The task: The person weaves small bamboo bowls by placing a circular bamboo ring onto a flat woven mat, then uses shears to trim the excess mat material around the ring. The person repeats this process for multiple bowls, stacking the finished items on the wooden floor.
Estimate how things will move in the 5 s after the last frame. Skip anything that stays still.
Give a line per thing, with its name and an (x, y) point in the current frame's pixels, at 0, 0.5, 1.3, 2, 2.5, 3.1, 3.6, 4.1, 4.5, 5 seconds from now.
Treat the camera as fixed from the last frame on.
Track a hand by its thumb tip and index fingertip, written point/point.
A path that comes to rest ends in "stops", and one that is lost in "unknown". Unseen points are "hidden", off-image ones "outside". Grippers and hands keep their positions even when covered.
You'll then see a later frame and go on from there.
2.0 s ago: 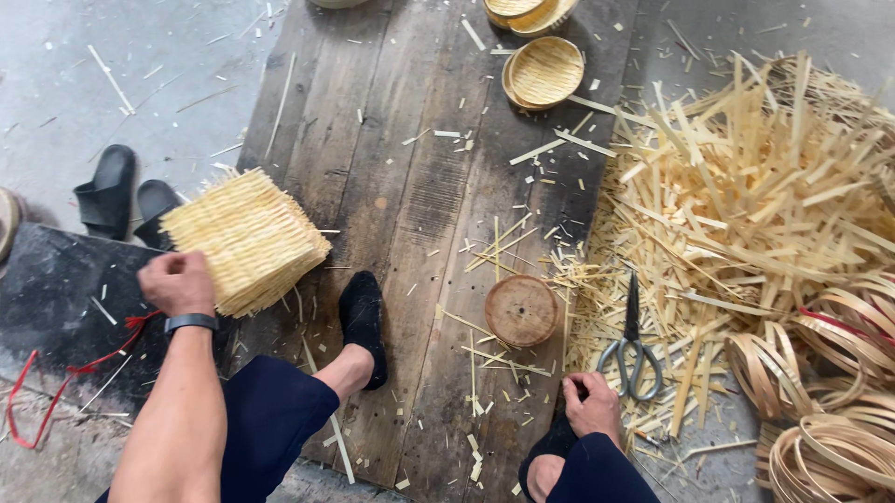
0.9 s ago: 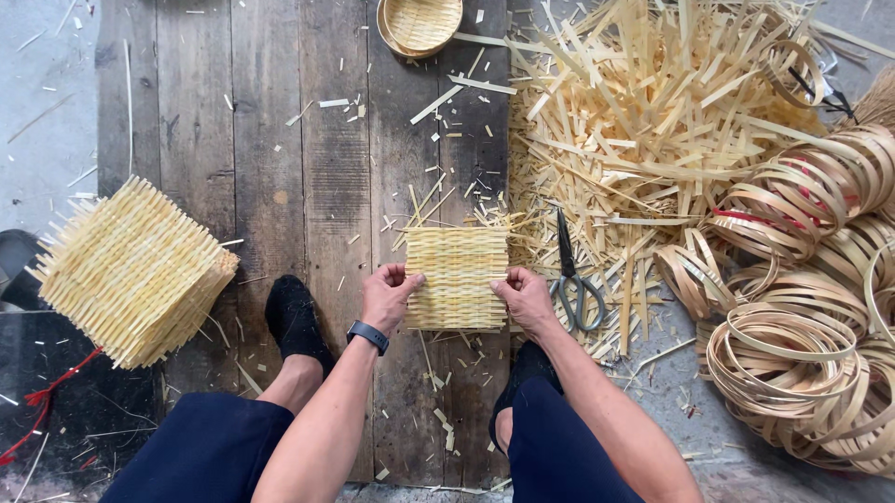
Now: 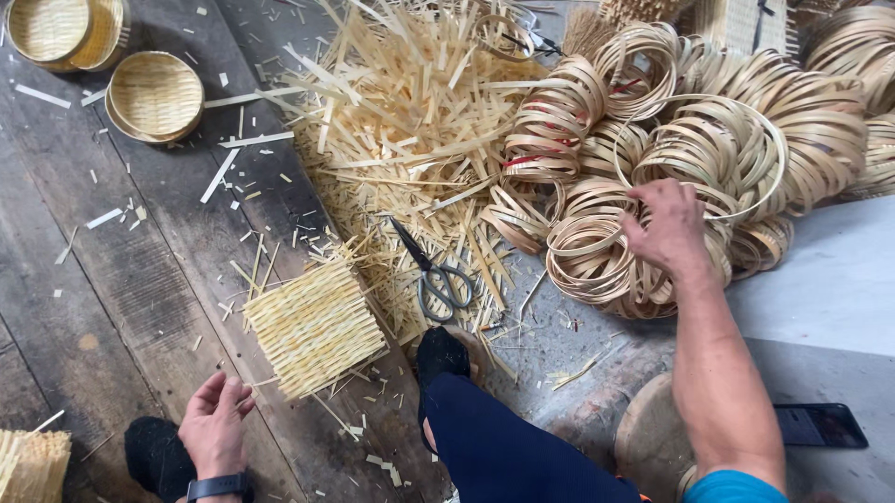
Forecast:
large thin bamboo hoop: (703, 156) (706, 156) (421, 350) (298, 350) (287, 369) (278, 394) hidden hidden hidden hidden
small bamboo ring: hidden hidden hidden hidden hidden hidden hidden (596, 189) (417, 273) (413, 316)
small bundle of bamboo rings: (593, 254) (593, 254) (593, 254) (593, 254) (593, 254) (593, 254) (593, 254) (570, 296) (521, 361) (521, 361)
left hand: (232, 379)/(223, 373) (220, 378)/(205, 373) (333, 307)/(338, 307) (106, 325)/(82, 319) (56, 336)/(50, 349) (44, 355)/(54, 380) (168, 351)/(171, 338) (248, 356)/(250, 338) (336, 297)/(358, 266) (350, 284)/(392, 287)
right hand: (622, 220)/(630, 200) (683, 206)/(683, 207) (414, 295)/(420, 275) (428, 330)/(407, 361) (408, 366)/(404, 388) (415, 375)/(402, 389) (512, 197)/(520, 180) (605, 221)/(601, 217) (484, 246)/(469, 255) (412, 355)/(395, 334)

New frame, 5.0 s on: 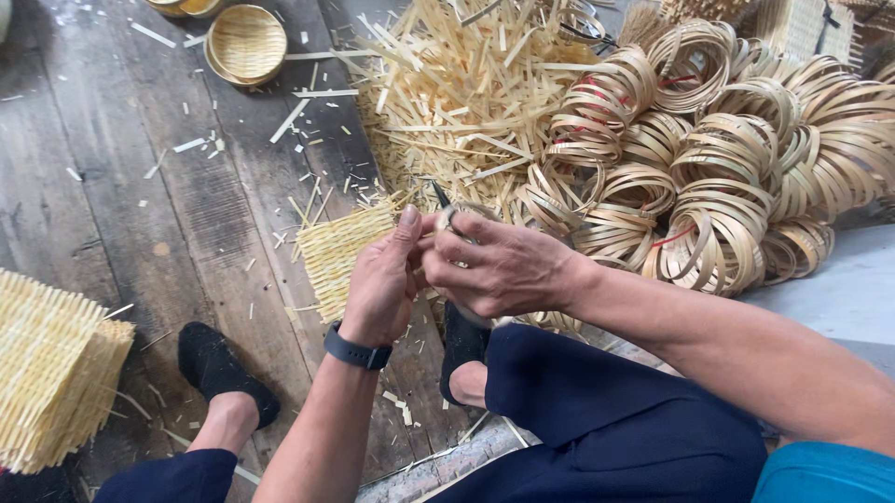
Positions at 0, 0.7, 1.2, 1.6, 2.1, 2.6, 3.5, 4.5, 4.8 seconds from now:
small bamboo ring: (454, 251) (377, 317) (376, 321) (364, 331) (363, 329) (366, 331) (409, 353) (401, 359) (394, 357)
left hand: (402, 218)/(437, 229) (327, 276)/(347, 286) (326, 284)/(345, 293) (313, 295)/(332, 301) (312, 294)/(331, 302) (318, 296)/(337, 303) (353, 296)/(371, 307) (342, 281)/(358, 321) (338, 281)/(348, 318)
right hand: (451, 281)/(439, 259) (506, 316)/(493, 306) (557, 320)/(548, 307) (549, 299)/(541, 297) (514, 307)/(516, 302) (522, 331)/(525, 330) (376, 319)/(372, 299) (367, 323)/(367, 315) (357, 324)/(359, 316)

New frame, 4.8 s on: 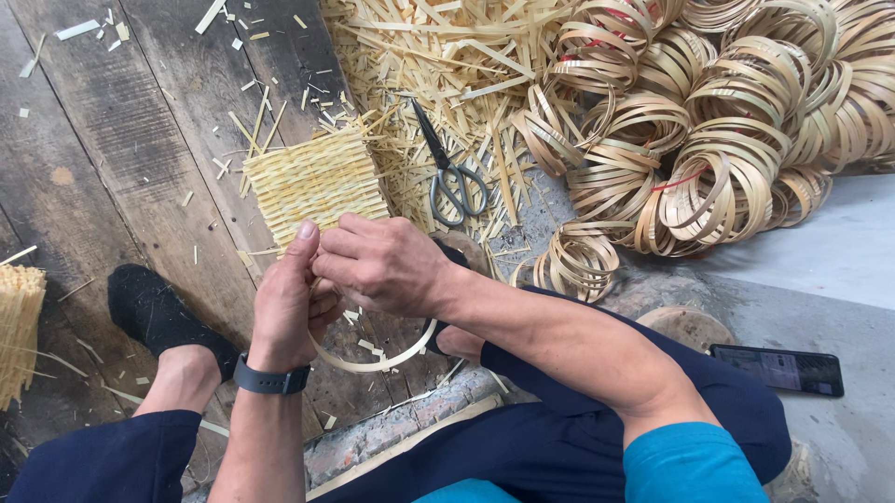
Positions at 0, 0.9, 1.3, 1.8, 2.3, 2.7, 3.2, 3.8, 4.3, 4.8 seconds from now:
small bamboo ring: (372, 316) (311, 266) (318, 265) (336, 289) (361, 297) (290, 216) (329, 235) (329, 195) (328, 196) (316, 196)
left hand: (300, 225)/(315, 269) (227, 215)/(275, 235) (261, 211)/(296, 232) (232, 199)/(294, 255) (248, 208)/(306, 266) (211, 201)/(256, 201) (267, 192)/(270, 218) (267, 190)/(269, 189) (284, 203)/(274, 199) (276, 196)/(265, 192)
right hand: (327, 280)/(329, 271) (438, 256)/(458, 231) (405, 159)/(405, 154) (291, 255)/(267, 240) (323, 252)/(313, 247) (345, 162)/(325, 178) (343, 168)/(373, 202) (371, 178)/(374, 175) (365, 178)/(370, 172) (354, 177)/(359, 173)

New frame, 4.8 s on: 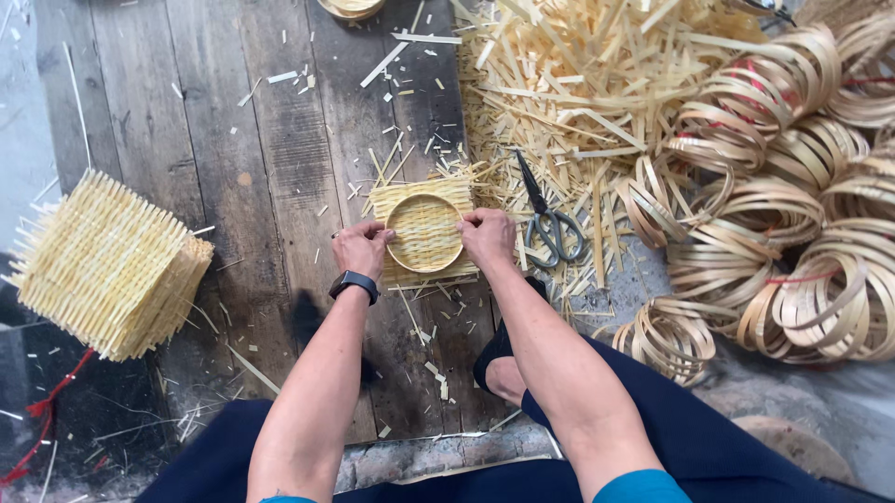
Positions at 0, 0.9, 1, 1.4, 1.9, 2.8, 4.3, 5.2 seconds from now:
square woven bamboo mat: (424, 231) (424, 231) (424, 231) (436, 230) (436, 230) (420, 232) (423, 227) (436, 198)
small bamboo ring: (424, 232) (431, 236) (430, 236) (437, 238) (440, 240) (427, 244) (420, 236) (438, 213)
metal shears: (543, 214) (543, 214) (543, 214) (543, 214) (543, 214) (543, 214) (555, 221) (568, 207)
round wooden mold with block handle: hidden hidden hidden hidden hidden hidden (424, 237) (442, 219)
left hand: (392, 227)/(383, 222) (398, 226)/(390, 224) (398, 227)/(390, 224) (439, 200)/(438, 189) (440, 192)/(437, 192) (398, 205)/(387, 203) (446, 250)/(403, 211) (453, 244)/(420, 189)
right hand: (459, 222)/(464, 218) (462, 222)/(468, 216) (462, 221)/(469, 216) (428, 267)/(428, 283) (454, 246)/(457, 258) (398, 194)/(416, 202) (559, 262)/(561, 249) (545, 238)/(562, 241)

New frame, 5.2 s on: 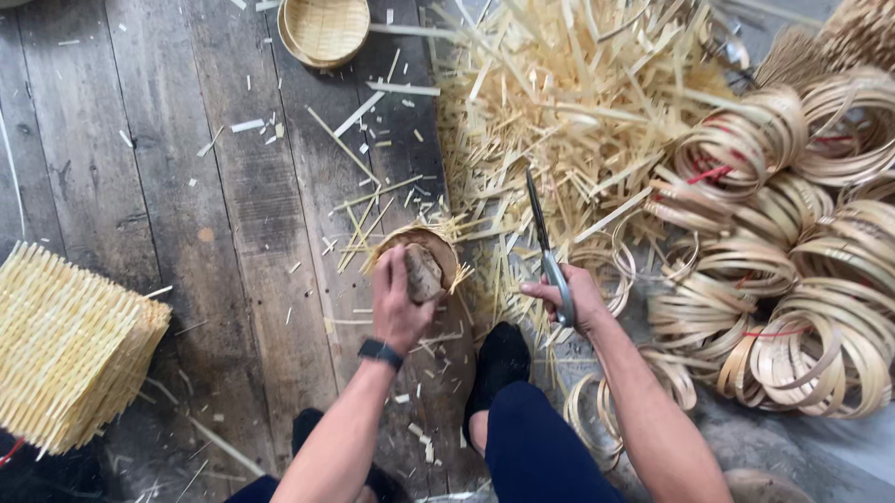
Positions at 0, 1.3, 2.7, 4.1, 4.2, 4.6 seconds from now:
square woven bamboo mat: (417, 263) (421, 272) (429, 280) (421, 280) (427, 285) (421, 280)
small bamboo ring: (417, 264) (421, 275) (429, 281) (421, 281) stops
metal shears: (548, 258) (487, 310) (501, 276) (507, 274) (501, 276) (499, 278)
round wooden mold with block handle: (421, 270) (422, 275) (431, 284) (426, 285) (433, 292) (422, 286)
left hand: (433, 293)/(398, 242) (424, 299)/(406, 252) (452, 302)/(448, 268) (432, 306)/(430, 268) (433, 310)/(438, 272) (447, 305)/(437, 278)
right hand: (526, 285)/(542, 286) (478, 322)/(491, 346) (513, 283)/(531, 273) stops

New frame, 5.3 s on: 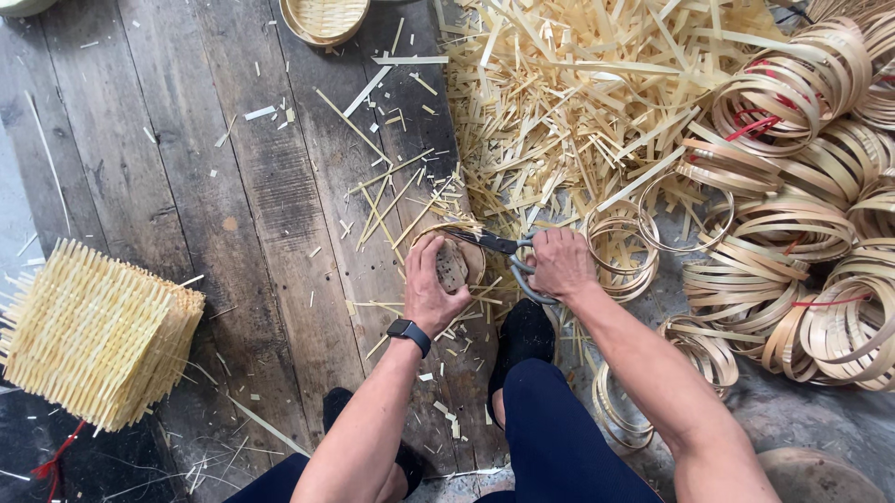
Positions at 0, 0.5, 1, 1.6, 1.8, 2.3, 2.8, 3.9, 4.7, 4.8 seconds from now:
square woven bamboo mat: (449, 258) (449, 262) (452, 266) (451, 271) (455, 274) (466, 288) (456, 285) (451, 272) (457, 265) (446, 278)
small bamboo ring: (449, 260) (449, 263) (452, 267) (451, 271) (455, 274) (466, 288) (456, 285) (451, 274) (454, 267) (446, 278)
metal shears: (513, 249) (514, 248) (516, 250) (532, 222) (516, 208) stops
round wooden mold with block handle: (450, 264) (449, 264) (454, 267) (448, 272) (457, 279) (465, 297) (455, 279) (461, 279) (476, 273) (489, 276)
left hand: (460, 286)/(438, 236) (456, 284)/(433, 239) (447, 291)/(448, 242) (423, 249)/(411, 240) (432, 253)/(429, 247) (445, 261)/(446, 254) (423, 286)/(437, 287) (427, 285)/(424, 271) (433, 243)/(443, 241) (428, 244)/(434, 244)
right hand: (533, 254)/(547, 245) (537, 251)/(551, 248) (529, 262)/(551, 249) (526, 246)/(566, 232) (508, 247)/(532, 218) (484, 265)/(488, 262) (488, 276)/(489, 276) (481, 280)/(488, 272) (476, 286)/(490, 256) (493, 286)/(492, 260)

